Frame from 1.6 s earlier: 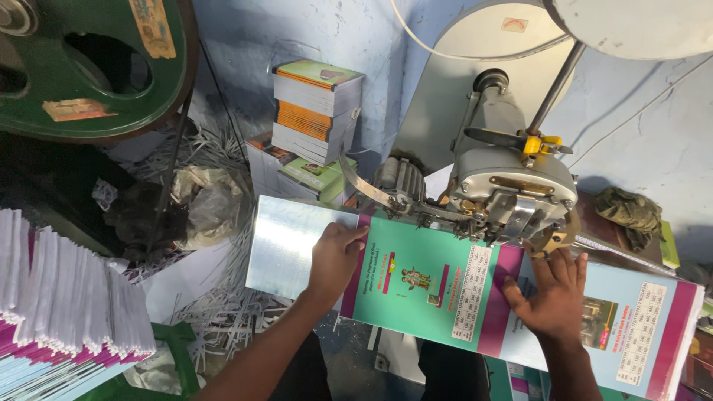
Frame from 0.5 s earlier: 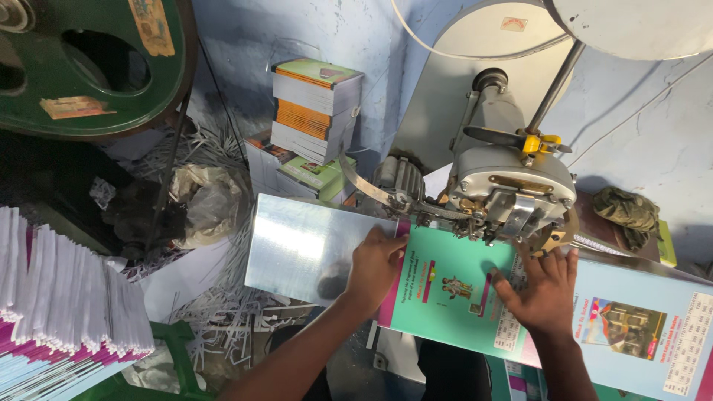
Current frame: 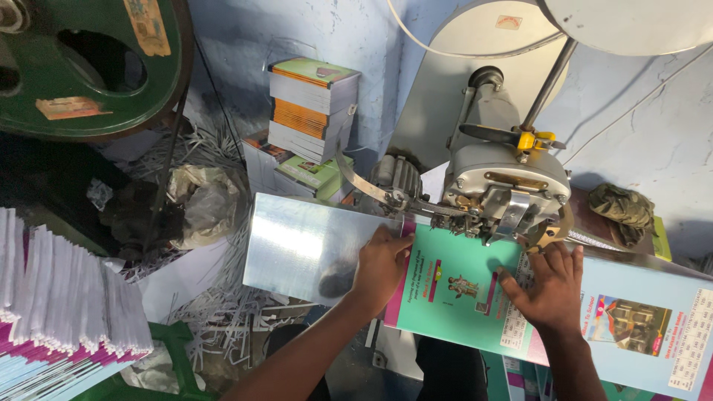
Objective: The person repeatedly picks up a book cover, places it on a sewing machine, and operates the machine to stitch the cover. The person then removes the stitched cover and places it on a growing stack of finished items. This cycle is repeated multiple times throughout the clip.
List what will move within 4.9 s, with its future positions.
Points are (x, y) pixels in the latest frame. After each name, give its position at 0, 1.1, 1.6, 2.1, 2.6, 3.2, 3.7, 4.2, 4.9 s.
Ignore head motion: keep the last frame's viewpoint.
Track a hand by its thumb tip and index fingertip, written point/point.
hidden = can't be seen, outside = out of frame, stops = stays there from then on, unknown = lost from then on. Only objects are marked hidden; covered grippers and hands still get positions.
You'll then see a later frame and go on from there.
green and blue book cover with purple stripes: (554, 310) (605, 316) (612, 322) (630, 328) (663, 343) (655, 360) outside outside outside
left hand: (406, 250)/(415, 238) (446, 266)/(463, 250) (450, 266)/(462, 250) (468, 278)/(480, 252) (486, 275)/(512, 253) (505, 291)/(531, 261) (542, 321)/(556, 283) (542, 323)/(560, 289) (541, 327)/(560, 291)
right hand: (499, 276)/(525, 247) (503, 283)/(527, 255) (511, 288)/(532, 253) (608, 315)/(589, 252) (645, 330)/(637, 264) (668, 337)/(672, 322) outside outside outside

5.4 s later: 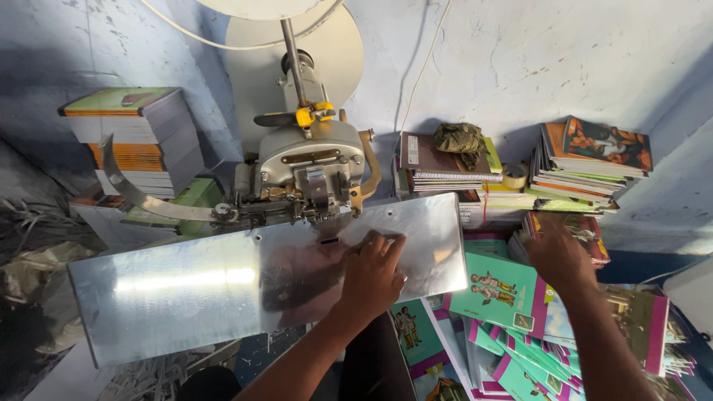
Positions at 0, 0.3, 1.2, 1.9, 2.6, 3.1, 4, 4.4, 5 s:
left hand: (402, 277)/(402, 237) (394, 278)/(388, 237) (249, 293)/(229, 262) (103, 336)/(70, 311) outside outside outside outside outside
right hand: (525, 234)/(537, 223) (461, 220)/(475, 193) (278, 268)/(270, 245) (167, 287)/(148, 258) (167, 291)/(149, 257) (168, 291)/(151, 255) (82, 322)/(84, 291) outside (27, 336)/(16, 336)

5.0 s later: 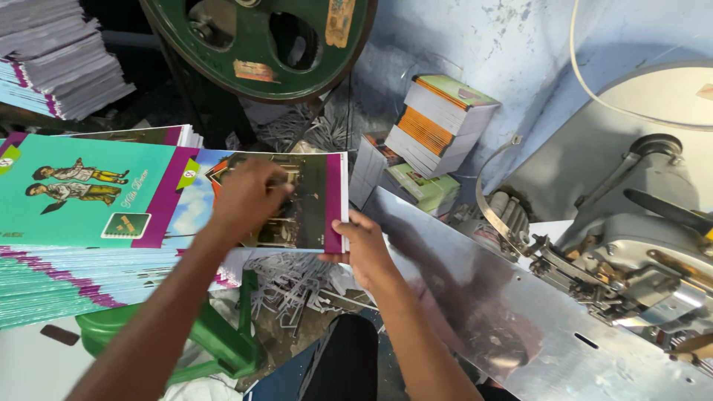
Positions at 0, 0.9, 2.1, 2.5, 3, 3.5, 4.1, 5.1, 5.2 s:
green and blue book cover with purple stripes: (167, 198) (187, 198) (280, 223) (300, 225) (310, 221) (325, 201) (305, 212) (319, 206) (320, 203)
left hand: (290, 189)/(281, 179) (280, 169)/(272, 156) (299, 177)/(275, 171) (262, 165)/(219, 152) (216, 149)/(178, 123) (157, 126)/(167, 120) (164, 128)/(165, 117) (187, 119)/(186, 109) (191, 115)/(192, 105)
right hand: (337, 223)/(327, 216) (351, 232)/(341, 227) (426, 270)/(417, 269) (442, 281)/(434, 279) (450, 282)/(443, 279) (458, 281)/(453, 279) (509, 291)/(471, 288) (472, 290)/(458, 287) (473, 292)/(458, 284)

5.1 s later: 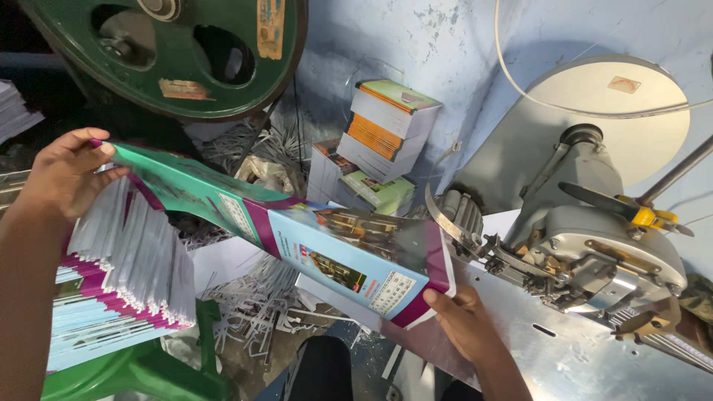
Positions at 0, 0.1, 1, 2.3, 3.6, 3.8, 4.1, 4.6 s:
green and blue book cover with purple stripes: (263, 226) (264, 223) (297, 221) (376, 287) (397, 297) (401, 299) (415, 305) (437, 314)
left hand: (106, 147)/(105, 135) (111, 141)/(112, 130) (193, 121)/(195, 113) (286, 192)/(285, 189) (305, 200)/(302, 196) (307, 202)/(304, 199) (323, 209)/(322, 203) (340, 216)/(336, 205)
right hand: (430, 290)/(417, 289) (431, 292)/(418, 286) (437, 287)/(429, 274) (528, 340)/(557, 370) (550, 350)/(586, 318) (541, 341)/(581, 310) (549, 351)/(585, 319) (573, 362)/(616, 339)

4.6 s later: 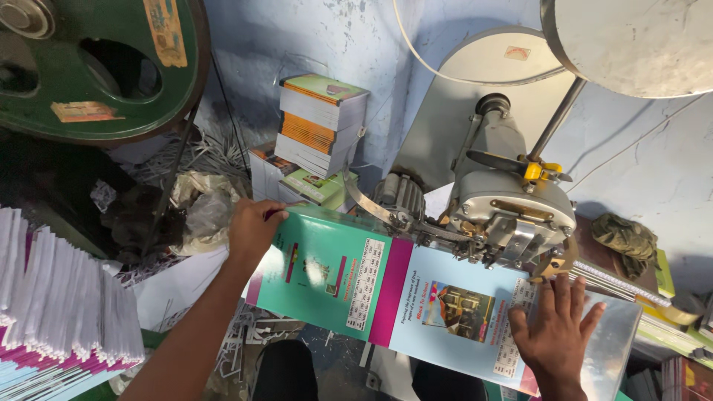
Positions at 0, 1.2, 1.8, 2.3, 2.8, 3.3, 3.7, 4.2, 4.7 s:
green and blue book cover with purple stripes: (391, 292) (436, 306) (449, 311) (490, 323) (502, 328) (531, 333) (551, 336) (558, 342) (583, 345)
left hand: (285, 215)/(279, 205) (326, 226)/(322, 218) (332, 239)/(322, 222) (359, 261)/(362, 242) (369, 264)/(370, 243) (386, 272)/(392, 251) (404, 276)/(415, 254) (411, 279)/(420, 259) (428, 286)/(441, 265)
right hand: (516, 310)/(548, 282) (513, 305)/(538, 274) (496, 297)/(531, 268) (495, 298)/(520, 266) (504, 300)/(532, 268) (485, 298)/(510, 266) (499, 301)/(523, 268) (506, 302)/(526, 270) (481, 304)/(507, 268)

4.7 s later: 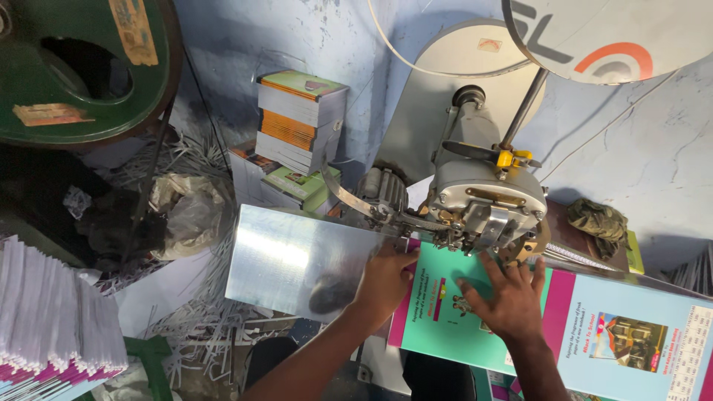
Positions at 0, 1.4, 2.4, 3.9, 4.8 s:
green and blue book cover with purple stripes: (555, 320) (585, 340) (612, 369) outside outside
left hand: (409, 274)/(421, 252) (433, 285)/(447, 261) (464, 295)/(474, 265) (550, 376)/(574, 356) (553, 376)/(574, 359)
right hand: (461, 288)/(484, 252) (532, 309)/(533, 257) (635, 344)/(644, 320) outside outside

